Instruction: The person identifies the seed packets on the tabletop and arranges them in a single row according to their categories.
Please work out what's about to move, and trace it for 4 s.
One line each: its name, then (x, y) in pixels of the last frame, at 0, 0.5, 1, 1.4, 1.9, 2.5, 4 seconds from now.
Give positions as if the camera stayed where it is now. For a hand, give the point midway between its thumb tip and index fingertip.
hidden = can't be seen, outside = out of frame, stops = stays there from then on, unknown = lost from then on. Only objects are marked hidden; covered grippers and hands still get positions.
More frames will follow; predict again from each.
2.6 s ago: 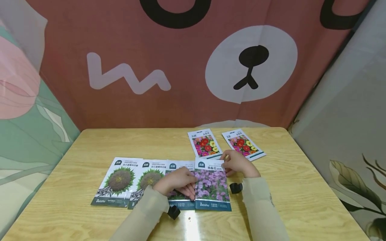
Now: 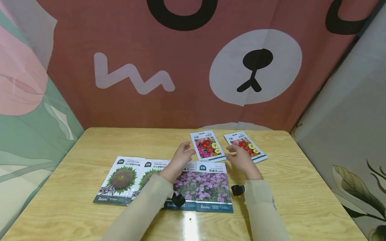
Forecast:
red and yellow flower seed packet: (207, 146) (207, 145) (207, 143) (208, 144) (215, 147) (229, 156) (245, 181)
left hand: (194, 147) (198, 149) (197, 146) (196, 147) (203, 153) (215, 162) (233, 189)
right hand: (228, 152) (225, 151) (223, 151) (224, 151) (230, 155) (245, 153) (258, 166)

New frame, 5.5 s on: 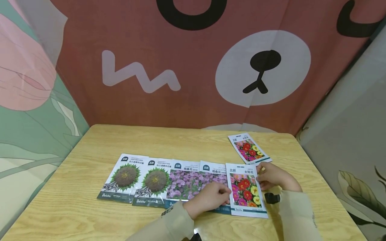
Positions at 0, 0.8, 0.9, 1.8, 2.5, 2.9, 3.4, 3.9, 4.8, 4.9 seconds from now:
red and yellow flower seed packet: (249, 149) (249, 149) (249, 149) (249, 149) (249, 149) (249, 149) (249, 149) (243, 149) (240, 147) (240, 146)
left hand: (233, 195) (233, 196) (233, 196) (234, 179) (232, 153) (232, 151) (233, 149) (235, 151) (232, 150) (231, 151)
right hand: (258, 177) (259, 177) (259, 177) (260, 167) (266, 158) (273, 151) (271, 152) (266, 151) (259, 151) (258, 151)

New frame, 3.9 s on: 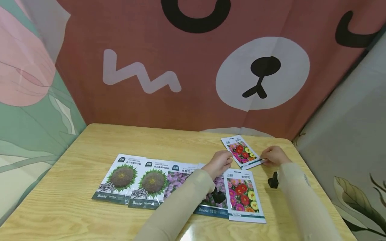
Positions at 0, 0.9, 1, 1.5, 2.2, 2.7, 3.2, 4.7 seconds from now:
red and yellow flower seed packet: (242, 152) (239, 150) (238, 149) (244, 153) (254, 167) (262, 177) (268, 188) (272, 197)
left hand: (233, 154) (230, 153) (229, 154) (232, 158) (241, 171) (250, 183) (259, 196) (263, 204)
right hand: (264, 155) (256, 154) (256, 155) (258, 156) (268, 152) (272, 157) (276, 167) (279, 176)

